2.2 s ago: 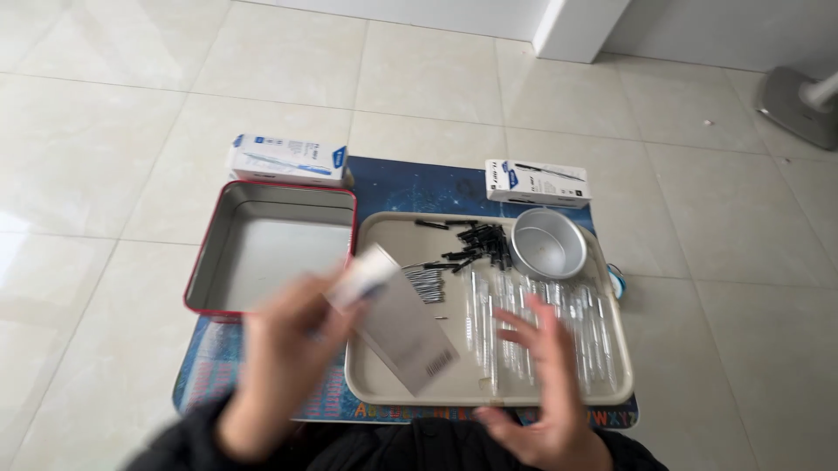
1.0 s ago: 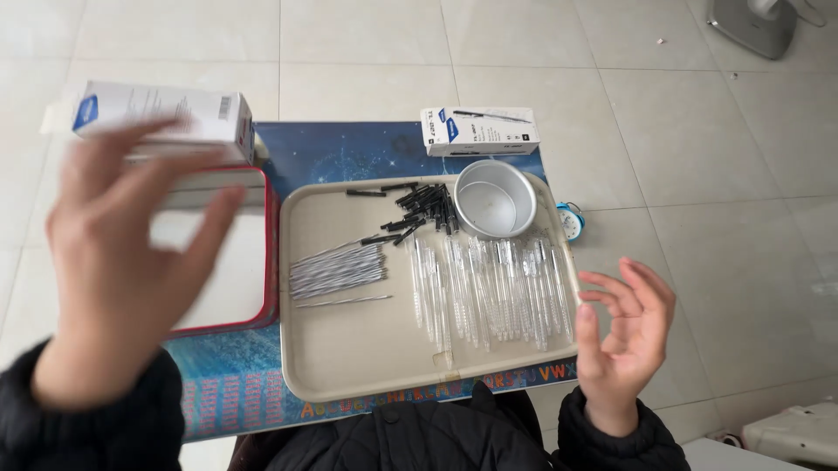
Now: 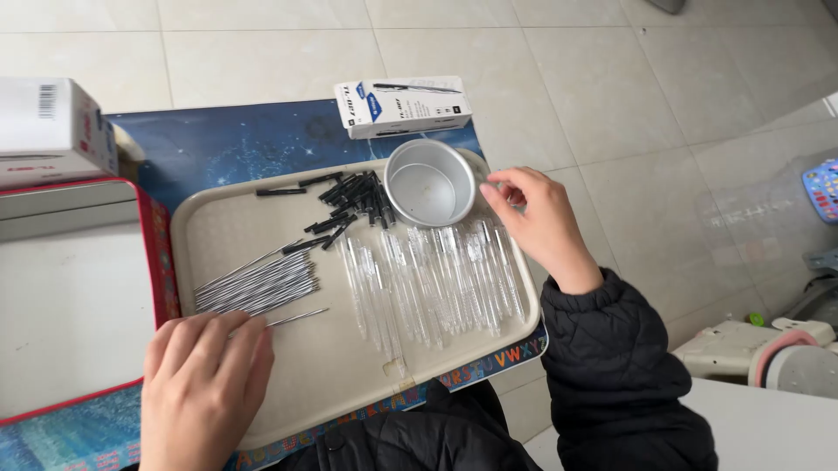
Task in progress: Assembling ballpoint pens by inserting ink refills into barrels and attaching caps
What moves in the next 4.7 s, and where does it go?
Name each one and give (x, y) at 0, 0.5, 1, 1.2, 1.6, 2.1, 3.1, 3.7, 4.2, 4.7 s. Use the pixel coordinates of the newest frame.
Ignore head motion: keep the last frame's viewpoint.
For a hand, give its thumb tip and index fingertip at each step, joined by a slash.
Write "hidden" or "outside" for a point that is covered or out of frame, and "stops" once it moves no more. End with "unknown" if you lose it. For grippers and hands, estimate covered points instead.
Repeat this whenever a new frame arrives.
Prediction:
round metal cup: (428, 183) (430, 161) (249, 120) stops
thin ink refill: (281, 321) (281, 321) (281, 321) (281, 321) (281, 321) (281, 321) (273, 332) (330, 394) (378, 400) (372, 397)
small metal spring: hidden hidden hidden hidden hidden hidden (475, 183) (478, 311) (427, 328) (416, 338)
left hand: (261, 325)/(260, 327) (266, 338)/(262, 344) (262, 354)/(263, 351) (254, 352)/(259, 356) (253, 359)/(256, 325) (261, 342)/(250, 335) (247, 339)/(247, 345) (304, 429)/(326, 412) (354, 437)/(375, 406) (348, 436)/(370, 404)
right hand: (485, 191)/(487, 184) (466, 154)/(485, 184) (299, 105)/(325, 113) (286, 105)/(322, 118) (414, 126)/(414, 130) (463, 193)/(478, 202) (474, 193)/(475, 199) (474, 335)/(465, 324) (420, 338)/(417, 334) (410, 351)/(411, 343)

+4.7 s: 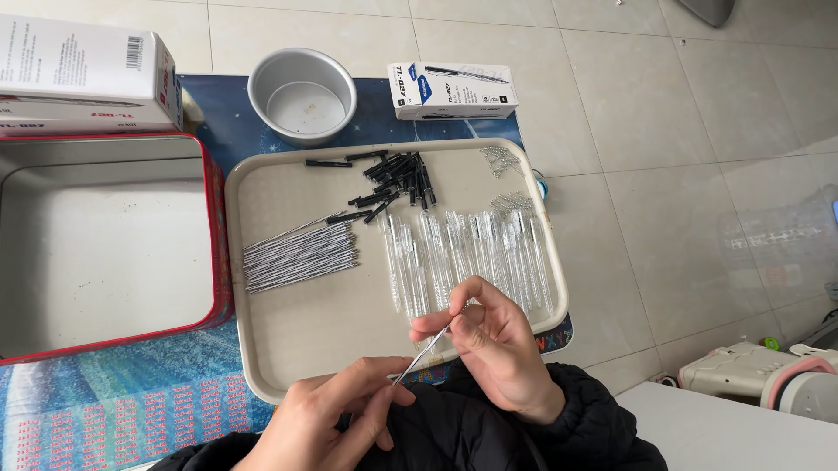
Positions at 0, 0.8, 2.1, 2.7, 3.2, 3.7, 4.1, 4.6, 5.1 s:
thin ink refill: (412, 364) (314, 386) (383, 344) hidden hidden hidden hidden hidden hidden
clear pen barrel: hidden (381, 256) (458, 310) (510, 305) (525, 303) (503, 322) (499, 329) (501, 336) (497, 350)
black pen cap: hidden hidden (369, 235) (398, 232) (488, 343) (467, 349) (456, 368) (451, 356) (452, 379)
small metal spring: (461, 311) (350, 355) hidden hidden hidden hidden hidden hidden hidden
left hand: (388, 397)/(411, 370) (295, 410)/(311, 399) (356, 368)/(364, 350) (345, 238)/(363, 246) (455, 348)/(455, 332) (444, 352)/(442, 332) (427, 381)/(448, 347) (430, 369)/(445, 345) (428, 393)/(437, 361)
right hand: (455, 322)/(454, 316) (393, 297)/(408, 304) (514, 277)/(502, 276) (526, 294)/(501, 285) (514, 304)/(492, 299) (489, 325)/(465, 315) (491, 336)/(463, 325) (475, 335)/(450, 328) (472, 364)/(449, 348)

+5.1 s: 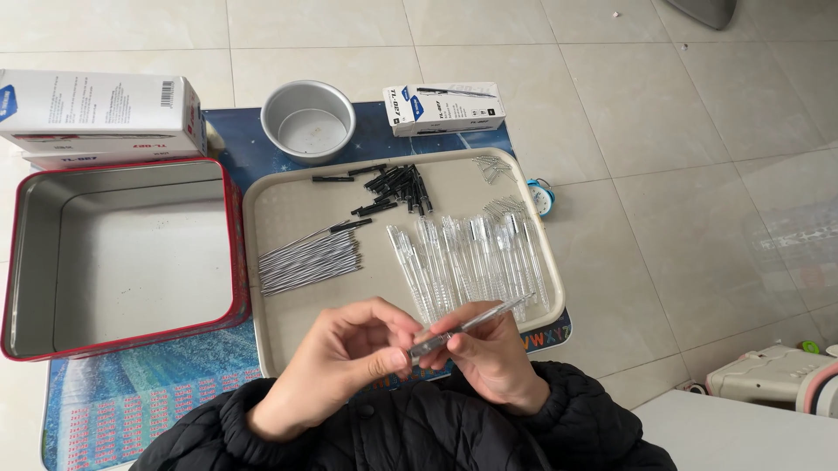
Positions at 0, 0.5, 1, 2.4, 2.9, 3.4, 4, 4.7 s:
thin ink refill: hidden hidden hidden hidden (341, 290) (343, 282) (440, 353) (436, 346)
clear pen barrel: (469, 324) (467, 327) (452, 329) (129, 250) stops
black pen cap: (424, 348) (421, 358) (403, 346) (124, 297) stops
small metal spring: hidden hidden hidden hidden hidden (494, 177) (463, 307) (457, 303)
left hand: (405, 362)/(417, 337) (408, 373)/(416, 340) (392, 355)/(395, 345) (294, 290)/(308, 298) (325, 291)/(320, 304) (332, 306)/(335, 289) (440, 384)/(459, 325) (431, 373)/(450, 318)
right hand: (452, 343)/(433, 332) (445, 351)/(426, 341) (436, 353)/(408, 320) (535, 207)/(530, 200) (496, 181)/(491, 177) (496, 182)/(498, 183) (467, 296)/(456, 299) (464, 293)/(453, 296)

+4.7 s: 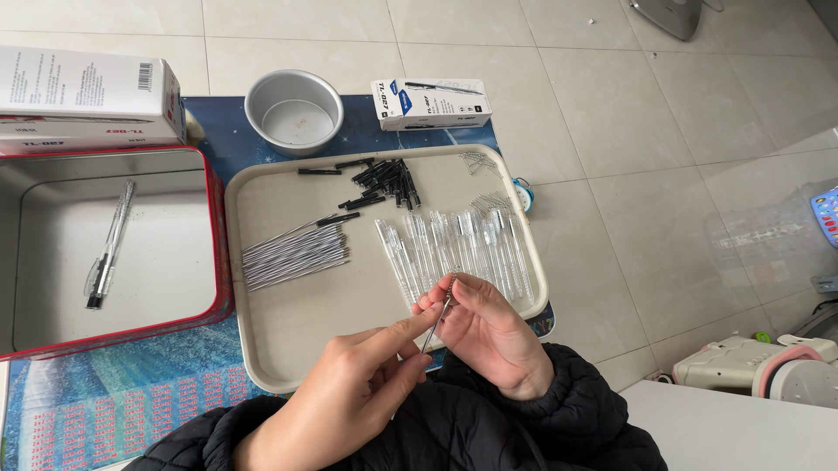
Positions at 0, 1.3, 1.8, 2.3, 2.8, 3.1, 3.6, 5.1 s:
thin ink refill: (429, 338) (328, 327) (312, 290) (338, 289) hidden hidden hidden hidden
clear pen barrel: hidden (387, 258) (397, 275) (404, 279) (454, 271) (450, 267) (429, 275) (416, 282)
black pen cap: (338, 218) (338, 218) (338, 218) (338, 218) (338, 218) (338, 218) (347, 211) (370, 282)
small metal spring: (449, 296) (342, 302) (332, 285) hidden hidden hidden hidden hidden
left hand: (425, 365)/(443, 310) (324, 352)/(329, 326) (234, 309)/(300, 273) (312, 300)/(326, 272) (157, 258)/(139, 235) (282, 267)/(288, 249) (320, 217)/(325, 214) (350, 281)/(349, 277)
right hand: (456, 285)/(445, 289) (394, 282)/(399, 283) (412, 292)/(398, 277) (423, 285)/(409, 272) (439, 292)/(439, 287) (439, 285)/(442, 281) (428, 289)/(424, 276) (415, 296)/(410, 277)

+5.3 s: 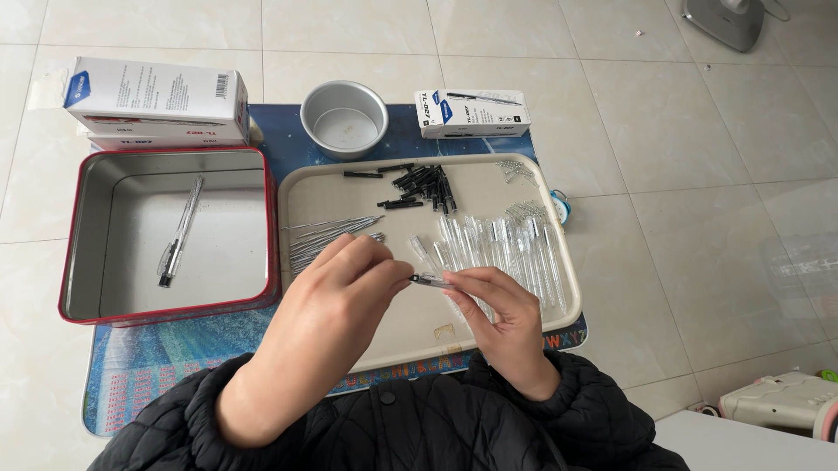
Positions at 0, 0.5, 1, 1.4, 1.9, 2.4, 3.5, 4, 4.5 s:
thin ink refill: hidden (333, 222) (333, 222) (333, 222) (333, 222) (333, 222) (355, 193) (410, 263) (466, 318)
clear pen barrel: (448, 284) (451, 286) (449, 284) (442, 288) (190, 236) (215, 223) stops
black pen cap: (422, 279) (433, 281) (425, 278) (419, 284) hidden hidden (207, 267) stops
small metal spring: hidden hidden hidden hidden hidden hidden (533, 183) (544, 187) (510, 262)
left hand: (400, 275)/(403, 274) (420, 292)/(422, 273) (408, 293)/(408, 262) (392, 278)/(392, 281) (182, 240)/(182, 247) (190, 248)/(181, 236) (298, 196)/(317, 218) (389, 274)/(387, 269) (445, 354)/(450, 354)
right hand: (450, 293)/(444, 274) (450, 297)/(447, 275) (459, 292)/(447, 275) (443, 298)/(443, 270) (467, 280)/(471, 255) (485, 272)/(484, 259) (532, 185)/(532, 187) (552, 194)/(537, 172) (515, 260)/(504, 254)

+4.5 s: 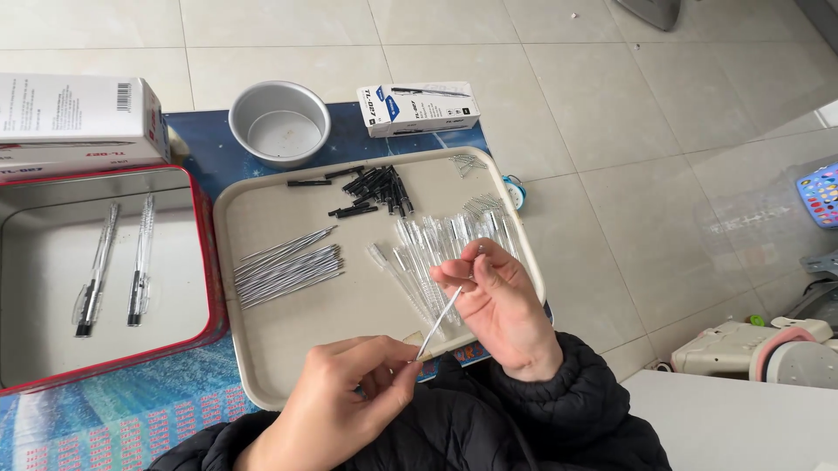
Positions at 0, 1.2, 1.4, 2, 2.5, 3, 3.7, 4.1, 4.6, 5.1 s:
thin ink refill: (435, 330) (340, 317) (327, 315) (330, 305) (357, 300) hidden hidden hidden hidden hidden
clear pen barrel: hidden (389, 276) (386, 280) (415, 290) (432, 289) (520, 270) (469, 267) (459, 272) (443, 280) (438, 289)
black pen cap: hidden hidden hidden (355, 213) (355, 213) (355, 213) (368, 216) (386, 218) (410, 282) (412, 287)
small metal spring: (474, 266) (352, 272) (337, 274) (365, 288) hidden hidden hidden hidden hidden hidden
left hand: (416, 371)/(421, 370) (333, 361)/(333, 355) (321, 360)/(321, 354) (293, 327)/(300, 309) (302, 319)/(315, 295) (257, 246)/(256, 232) (321, 230)/(337, 227) (348, 230)/(352, 226) (377, 281)/(379, 279) (382, 285)/(378, 283)
right hand: (479, 263)/(467, 257) (381, 288)/(388, 272) (386, 291)/(382, 278) (429, 300)/(404, 279) (444, 291)/(420, 269) (516, 280)/(493, 275) (474, 281)/(453, 266) (469, 282)/(446, 279) (454, 293)/(431, 274) (449, 296)/(423, 278)

